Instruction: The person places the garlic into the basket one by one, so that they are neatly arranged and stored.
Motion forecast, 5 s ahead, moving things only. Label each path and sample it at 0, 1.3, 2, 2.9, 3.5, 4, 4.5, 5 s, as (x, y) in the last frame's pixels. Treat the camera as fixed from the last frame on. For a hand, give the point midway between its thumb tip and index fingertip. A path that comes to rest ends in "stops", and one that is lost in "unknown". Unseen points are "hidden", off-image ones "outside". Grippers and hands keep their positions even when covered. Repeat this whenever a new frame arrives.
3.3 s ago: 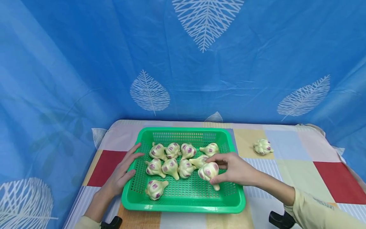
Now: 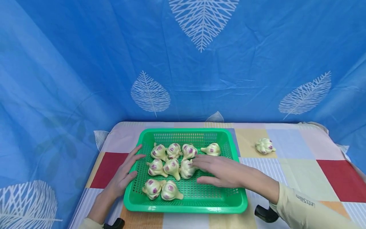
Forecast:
white garlic bulb with purple marks: (265, 146) (265, 146) (265, 146) (262, 143) (265, 142) (264, 139) (247, 145) (227, 163)
right hand: (195, 173) (269, 167) (275, 150) (262, 140) (264, 140) (261, 138) (245, 145) (224, 163)

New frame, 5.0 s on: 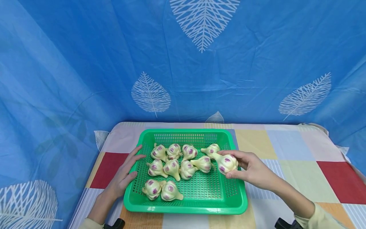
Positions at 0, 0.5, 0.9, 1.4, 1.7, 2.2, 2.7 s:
white garlic bulb with purple marks: (227, 163) (209, 179) (200, 187) (196, 191) (194, 193) stops
right hand: (224, 164) (204, 182) (195, 190) (192, 194) stops

